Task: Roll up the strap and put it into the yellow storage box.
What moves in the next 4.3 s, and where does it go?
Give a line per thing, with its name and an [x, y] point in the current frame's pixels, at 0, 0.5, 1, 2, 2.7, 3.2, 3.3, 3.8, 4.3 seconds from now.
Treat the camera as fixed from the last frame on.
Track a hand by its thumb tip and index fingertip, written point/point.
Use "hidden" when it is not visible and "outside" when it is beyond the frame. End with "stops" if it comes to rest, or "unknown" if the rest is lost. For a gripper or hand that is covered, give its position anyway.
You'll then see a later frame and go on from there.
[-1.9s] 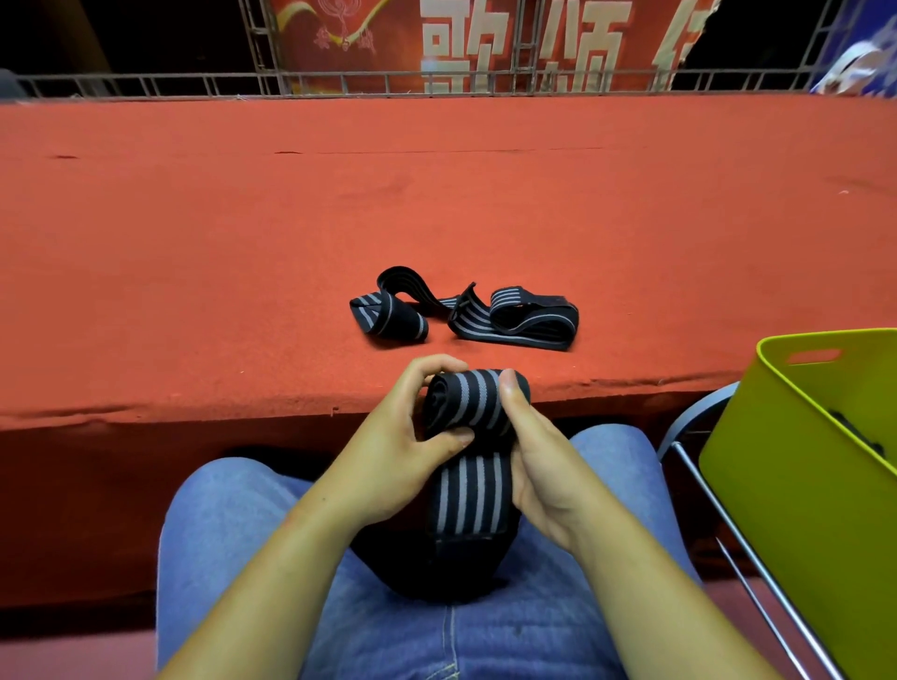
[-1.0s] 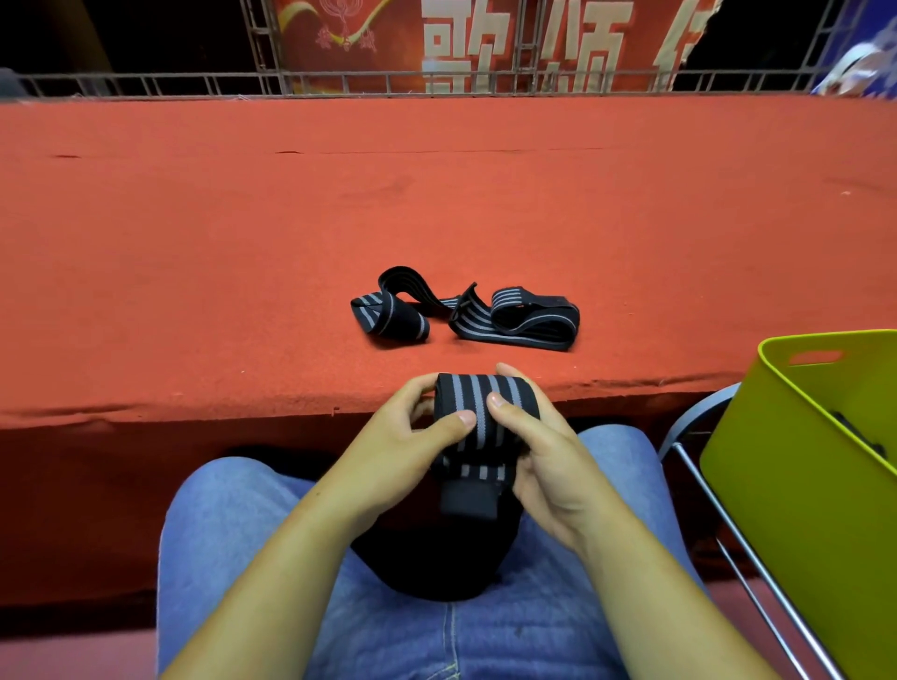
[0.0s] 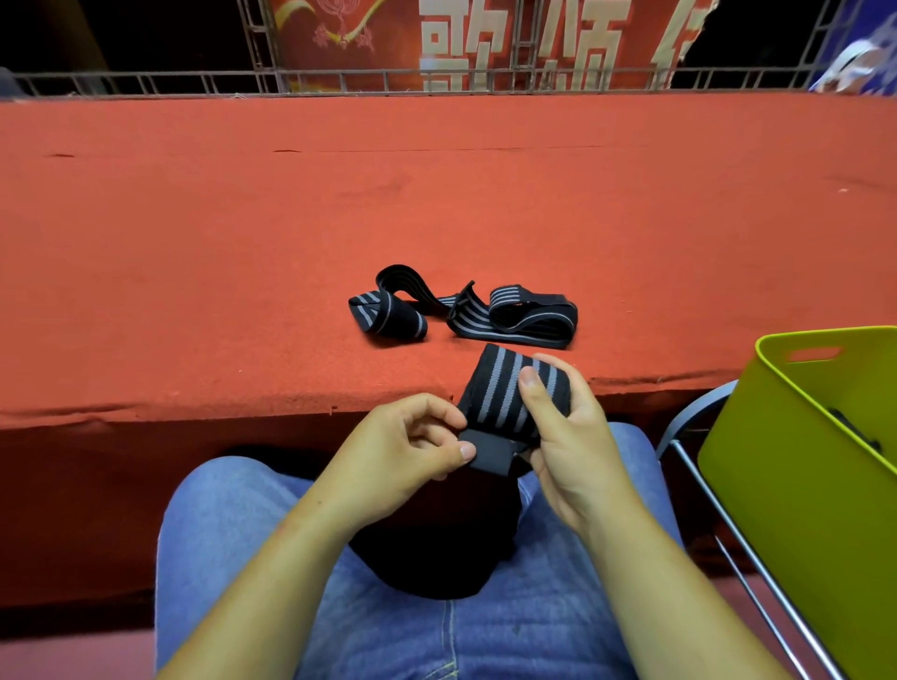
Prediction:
black and grey striped strap roll: [510, 398] [511, 396] [511, 396] [507, 402] [486, 422] [482, 406] [484, 403] [543, 377] [711, 339]
left hand: [469, 450]/[459, 432] [471, 452]/[467, 428] [469, 449]/[463, 432] [467, 420]/[463, 423] [458, 394]/[476, 378] [469, 399]/[471, 371] [470, 397]/[472, 372] [533, 362]/[539, 353] [710, 339]/[695, 320]
right hand: [521, 371]/[522, 358] [524, 371]/[523, 359] [527, 366]/[521, 361] [501, 389]/[512, 367] [487, 392]/[474, 372] [479, 399]/[488, 356] [475, 398]/[490, 361] [534, 383]/[543, 362] [690, 376]/[704, 348]

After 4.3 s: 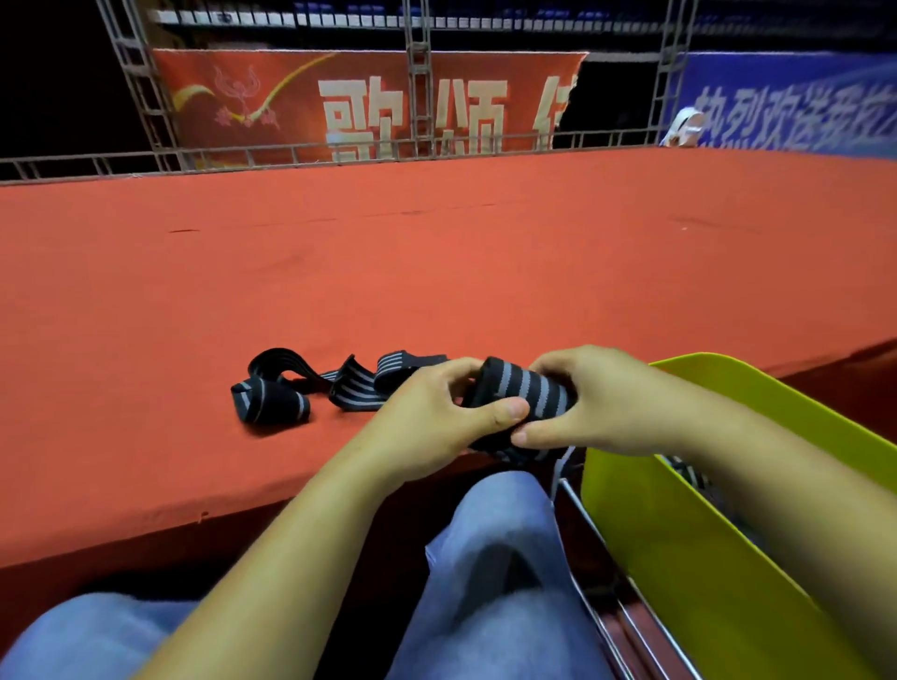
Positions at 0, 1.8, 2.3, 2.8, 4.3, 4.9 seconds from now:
black and grey striped strap roll: [519, 404] [800, 665] [816, 665] [834, 665] hidden hidden
left hand: [521, 402]/[514, 384] [727, 451]/[715, 466] [731, 450]/[719, 464] [707, 440]/[711, 453] [290, 422]/[305, 406] [259, 436]/[248, 378]
right hand: [511, 439]/[527, 408] outside/[749, 620] unknown

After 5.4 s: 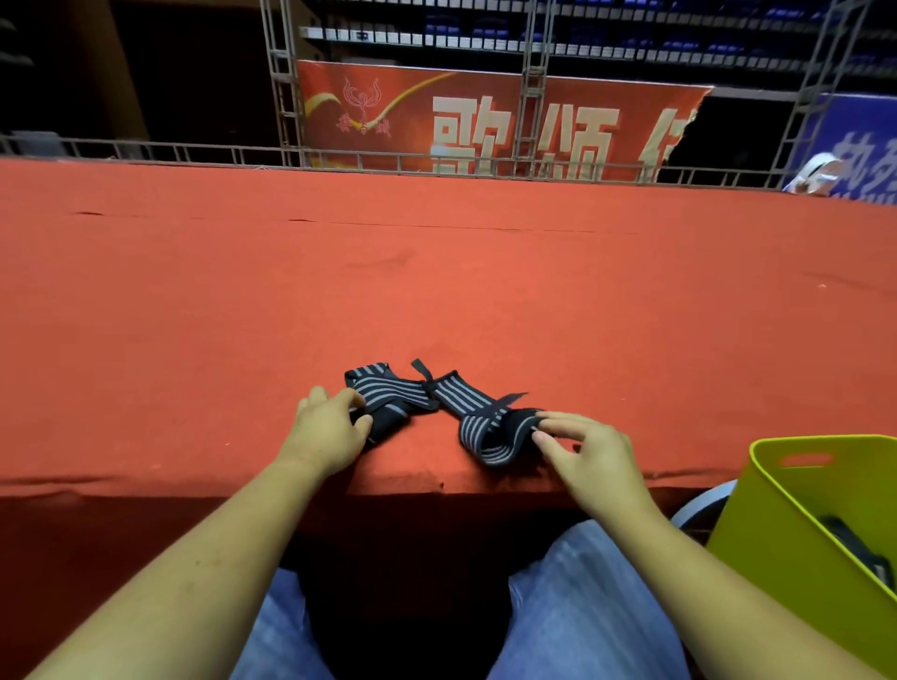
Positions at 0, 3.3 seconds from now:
loose bunch of black and grey striped straps: [446, 407] [437, 437]
left hand: [365, 418]/[360, 405] [367, 433]/[385, 432]
right hand: [538, 439]/[535, 430] [434, 438]/[426, 464]

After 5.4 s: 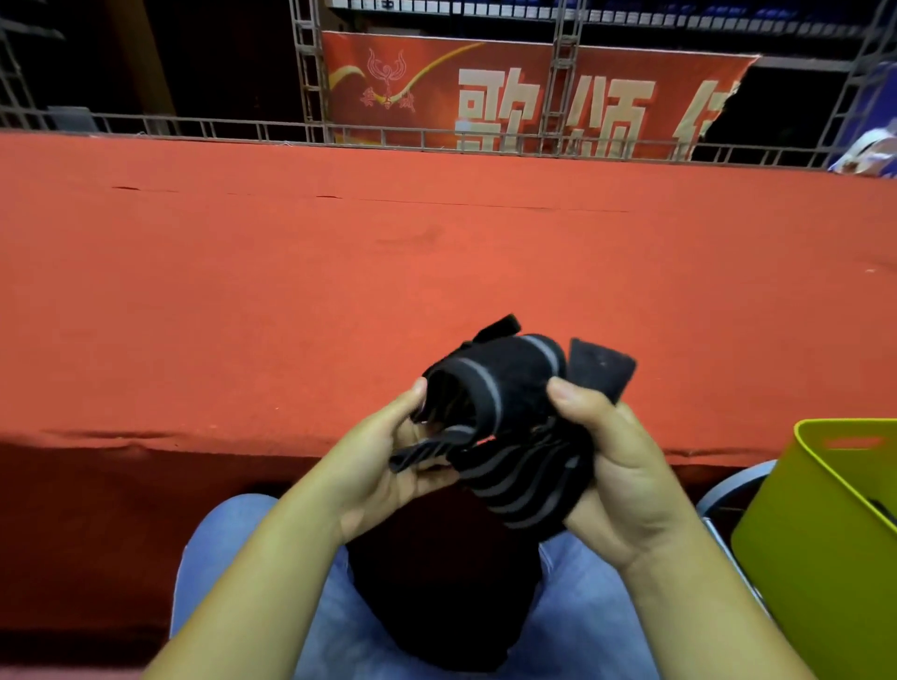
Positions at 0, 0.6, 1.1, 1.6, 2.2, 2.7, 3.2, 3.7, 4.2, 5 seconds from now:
loose bunch of black and grey striped straps: [507, 428] [532, 472] [545, 497] [540, 496] [531, 490] [517, 503] [489, 516] [467, 539] [465, 515] [444, 470]
left hand: [433, 388]/[472, 400] [511, 485]/[499, 404] [533, 471]/[530, 426] [506, 456]/[519, 410] [390, 423]/[425, 417] unknown
right hand: [523, 414]/[500, 380] [590, 446]/[528, 412] [615, 496]/[540, 459] [591, 505]/[512, 462] [630, 467]/[583, 441] [531, 516]/[491, 461] [493, 555]/[478, 524] [466, 569]/[475, 557] [462, 575]/[458, 555] [496, 583]/[495, 579]

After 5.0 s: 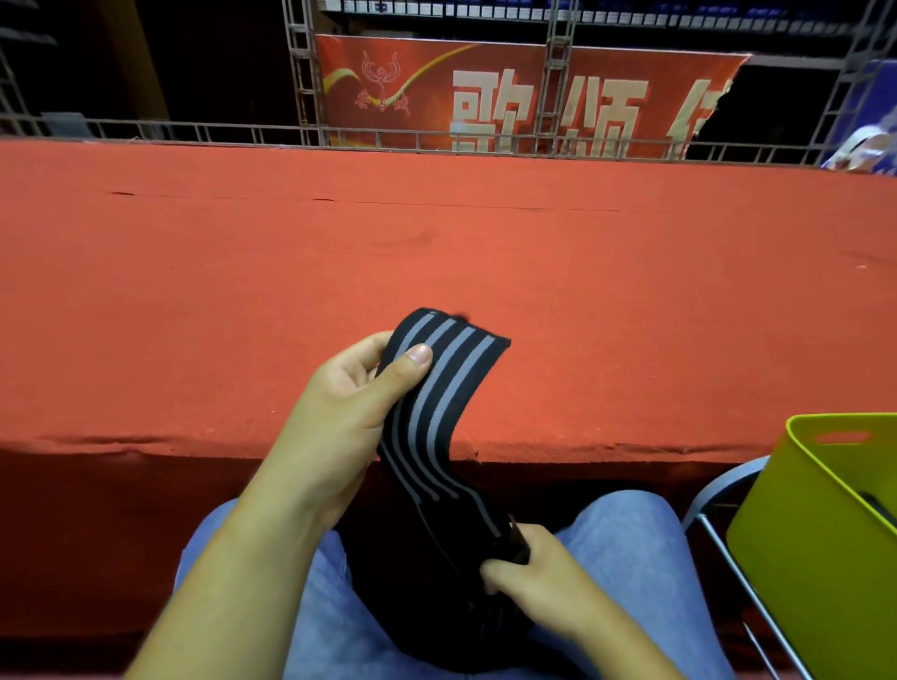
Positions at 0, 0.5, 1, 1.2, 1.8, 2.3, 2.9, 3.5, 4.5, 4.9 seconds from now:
loose bunch of black and grey striped straps: [437, 470] [441, 527] [467, 533] [509, 507] [507, 506] [499, 523] [492, 513] [475, 516] [469, 519] [478, 519]
left hand: [423, 351]/[441, 343] [425, 383]/[442, 379] [440, 413]/[454, 383] [477, 454]/[505, 409] [508, 462]/[480, 389] [495, 459]/[495, 455] [480, 449]/[484, 442] [462, 440]/[462, 446] [463, 431]/[475, 425] [475, 436]/[457, 413]
right hand: [492, 581]/[491, 577] [559, 430]/[537, 467] [611, 392]/[541, 392] [603, 402]/[535, 393] [592, 400]/[526, 395] [596, 385]/[549, 410] [534, 419]/[501, 421] [527, 431]/[495, 431] [518, 452]/[503, 433] [522, 443]/[502, 437]

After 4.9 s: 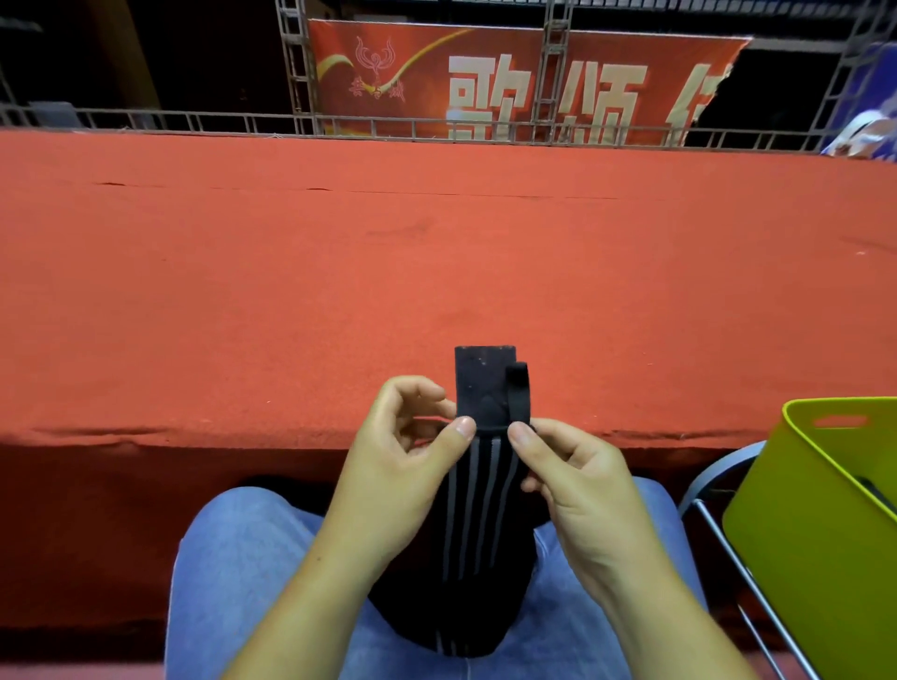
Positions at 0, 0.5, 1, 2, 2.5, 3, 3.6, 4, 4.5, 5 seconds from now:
left hand: [471, 423]/[453, 399] [483, 403]/[483, 400] [485, 391]/[476, 344] [476, 386]/[509, 389] [492, 423]/[502, 410] [497, 425]/[499, 395] [482, 419]/[498, 389] [474, 413]/[496, 384] [460, 434]/[504, 408] [489, 423]/[482, 377]
right hand: [518, 429]/[498, 423] [501, 442]/[486, 434] [494, 439]/[482, 438] [513, 426]/[489, 434] [518, 419]/[486, 431] [522, 422]/[496, 427] [509, 435]/[484, 451] [516, 413]/[482, 425] [513, 415]/[478, 421] [518, 422]/[490, 412]

